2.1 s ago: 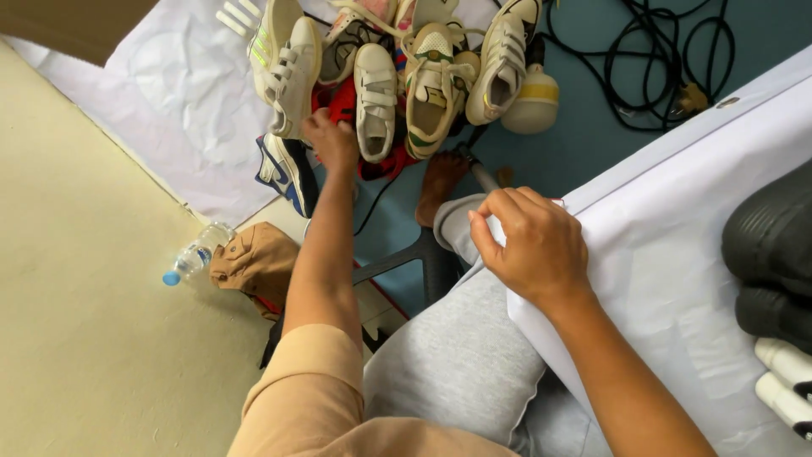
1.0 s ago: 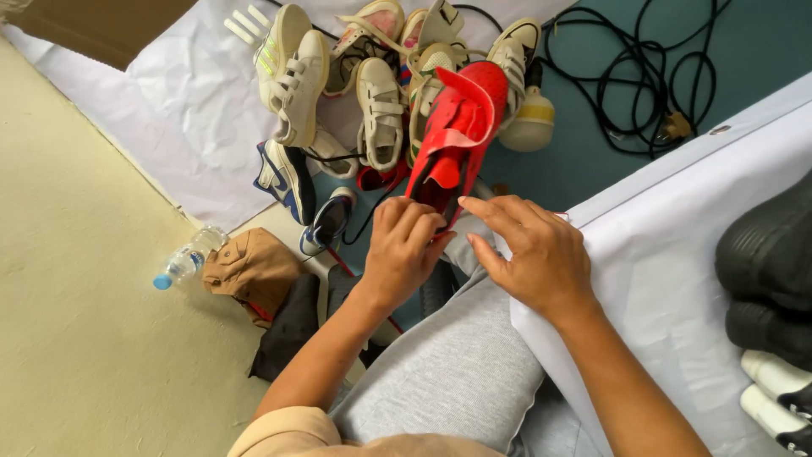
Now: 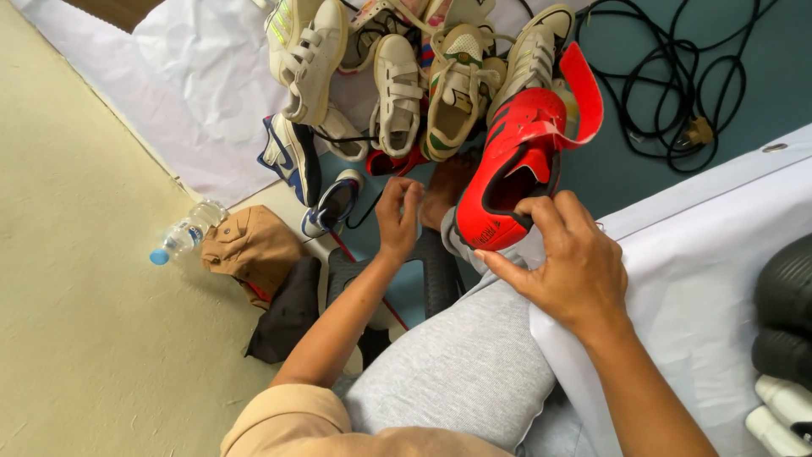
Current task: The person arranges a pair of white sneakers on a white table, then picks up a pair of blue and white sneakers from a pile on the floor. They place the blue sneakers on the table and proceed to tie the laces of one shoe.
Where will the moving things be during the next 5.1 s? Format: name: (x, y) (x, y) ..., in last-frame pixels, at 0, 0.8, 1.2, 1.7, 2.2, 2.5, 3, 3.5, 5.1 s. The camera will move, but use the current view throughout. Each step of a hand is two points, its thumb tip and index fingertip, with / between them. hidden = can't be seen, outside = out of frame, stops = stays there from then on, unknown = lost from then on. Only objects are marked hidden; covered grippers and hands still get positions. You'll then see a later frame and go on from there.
red velcro sneaker: (518, 165) (523, 168) (491, 117) (417, 68) stops
blue and white sneaker with loose tongue: (332, 203) (336, 189) (345, 188) (349, 186) (405, 179) (467, 156) (510, 193) (531, 184) (790, 383)
blue and white sneaker: (291, 157) (291, 157) (291, 157) (291, 157) (291, 157) (291, 157) (291, 157) (311, 147) (517, 388)
left hand: (411, 183)/(421, 190) (351, 211)/(355, 201) (347, 215)/(339, 207) (331, 207)/(333, 213) (362, 226)/(369, 235) (406, 280)/(411, 288) (338, 120)/(337, 102) (307, 152)/(276, 130) (538, 417)/(527, 400)
right hand: (486, 253)/(522, 217) (492, 239)/(526, 196) (507, 245)/(527, 179) (505, 247)/(532, 172) (504, 253)/(503, 197) (506, 249)/(515, 186) (519, 232)/(522, 231) (554, 231)/(547, 208) (764, 353)/outside

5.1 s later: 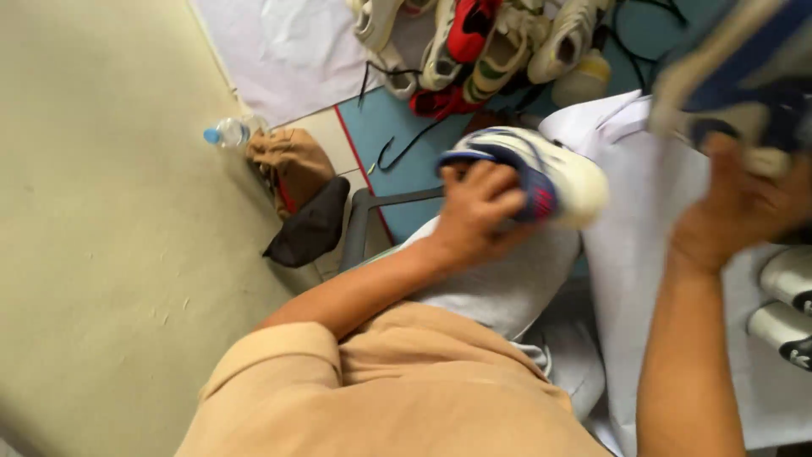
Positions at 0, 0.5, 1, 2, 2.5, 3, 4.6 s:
blue and white sneaker with loose tongue: (733, 76) (722, 232) (715, 328) (737, 404) outside (782, 305) (705, 276)
blue and white sneaker: (527, 175) (616, 241) (659, 222) (731, 309) (797, 379) outside outside
left hand: (538, 222)/(531, 201) (604, 337)/(605, 330) (662, 306)/(665, 302) (603, 323)/(619, 319) (718, 387)/(760, 351) (675, 277)/(727, 206) (629, 278)/(687, 229)

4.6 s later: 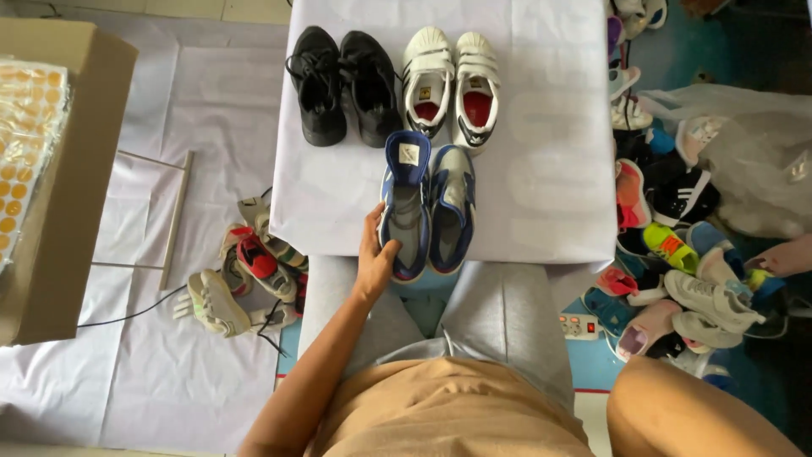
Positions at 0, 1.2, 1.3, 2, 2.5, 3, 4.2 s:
white velcro sneaker with red insole: (428, 81) (428, 81) (428, 81) (428, 81) (428, 81) (423, 92) (411, 95)
white velcro sneaker with red insole: (476, 90) (476, 90) (477, 92) (466, 73) (470, 76) (469, 79) (479, 75)
black lace-up sneaker: (317, 86) (317, 86) (317, 86) (330, 62) (329, 73) (318, 85) (318, 85)
left hand: (398, 247)/(385, 205) (353, 163)/(319, 130) (347, 151)/(310, 113) (381, 160)/(371, 106) (377, 145)/(371, 104) (418, 137)/(409, 139) (385, 155)/(396, 127)
right hand: outside/(781, 426) (491, 157)/(506, 123) (485, 149)/(495, 121) (439, 154)/(465, 131) (443, 153)/(463, 134) (448, 155)/(459, 137) (456, 154)/(483, 115)

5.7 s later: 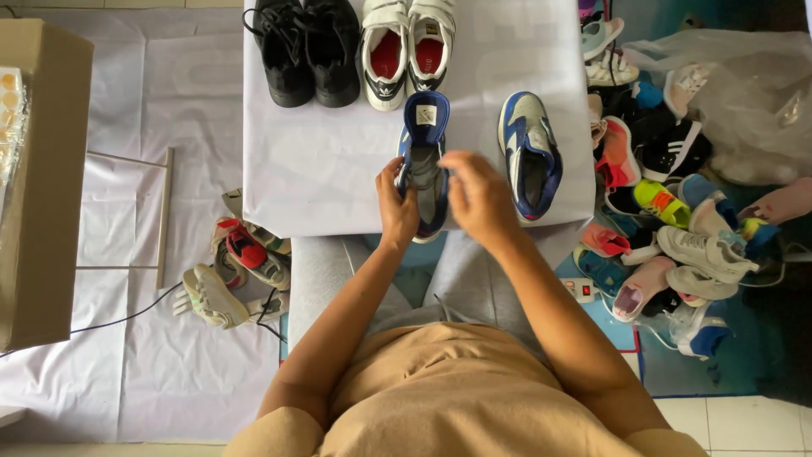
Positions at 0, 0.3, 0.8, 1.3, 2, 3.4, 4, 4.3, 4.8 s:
grey shoelace: hidden hidden hidden (480, 130) (483, 129) (530, 103) (464, 161) (479, 152) (444, 154)
left hand: (413, 186)/(402, 158) (411, 191)/(402, 157) (415, 184)/(410, 157) (457, 143)/(462, 129) (443, 136)/(450, 133) (367, 139)/(375, 128) (434, 162)/(444, 149) (422, 160)/(431, 149) (430, 163)/(417, 136)
right hand: (455, 179)/(449, 163) (420, 177)/(416, 161) (425, 190)/(420, 187) (503, 121)/(506, 90) (481, 141)/(480, 99) (625, 78)/(612, 61) (464, 164)/(465, 162) (509, 140)/(508, 135) (450, 162)/(443, 161)

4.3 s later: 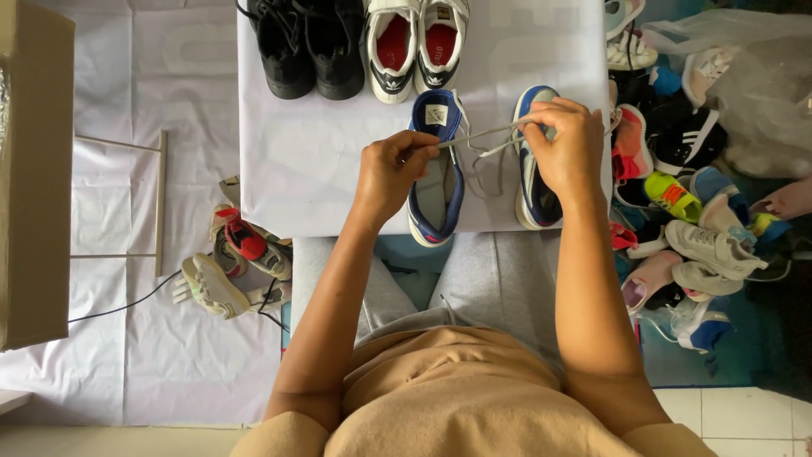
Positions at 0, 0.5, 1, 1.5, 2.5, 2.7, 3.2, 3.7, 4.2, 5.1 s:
grey shoelace: (488, 142) (451, 145) (486, 148) (468, 146) (464, 121) stops
left hand: (427, 153)/(437, 141) (436, 155)/(422, 126) (428, 157)/(436, 142) (438, 187)/(440, 175) (435, 149)/(438, 142) (436, 151)/(439, 142) (440, 150)/(438, 142) stops
right hand: (521, 127)/(519, 122) (457, 153)/(449, 151) (470, 162)/(472, 163) (462, 164)/(467, 160) (469, 132)/(463, 128) (465, 130)/(461, 128) (466, 135)/(467, 135) (465, 138)/(464, 137) (459, 141)/(457, 138) (453, 139)/(462, 128)

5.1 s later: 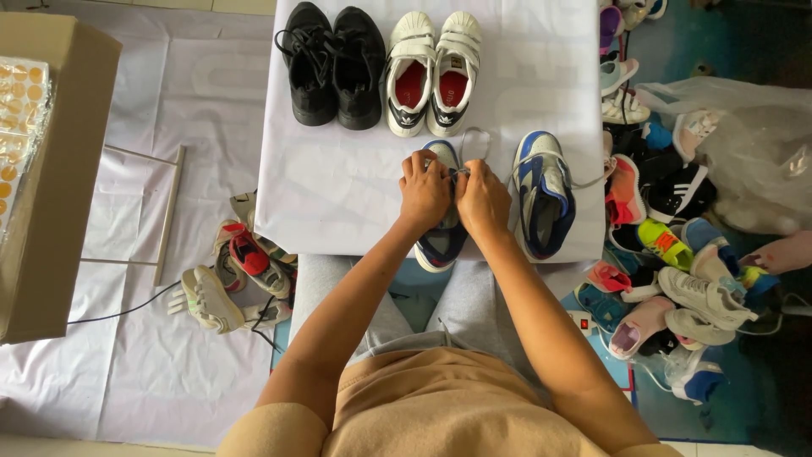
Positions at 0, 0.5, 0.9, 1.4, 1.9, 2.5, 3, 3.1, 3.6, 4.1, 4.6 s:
grey shoelace: (467, 159) (468, 158) (468, 154) (466, 154) (463, 151) (450, 149) (466, 161) stops
left hand: (449, 182)/(443, 182) (452, 184)/(444, 183) (451, 185)/(444, 183) (456, 181)/(448, 175) (448, 171)/(438, 167) (437, 170)/(432, 166) (424, 171)/(425, 170) (426, 171)/(425, 170) (442, 190)/(428, 175) (411, 175)/(412, 175) (409, 175)/(412, 167)
right hand: (460, 175)/(470, 166) (460, 176)/(464, 172) (461, 175)/(463, 171) (456, 177)/(456, 172) (444, 176)/(434, 168) (434, 170)/(422, 163) (432, 174)/(416, 164) (431, 175)/(419, 170) (447, 167)/(434, 170) (433, 174)/(430, 173) (430, 179)/(434, 181)

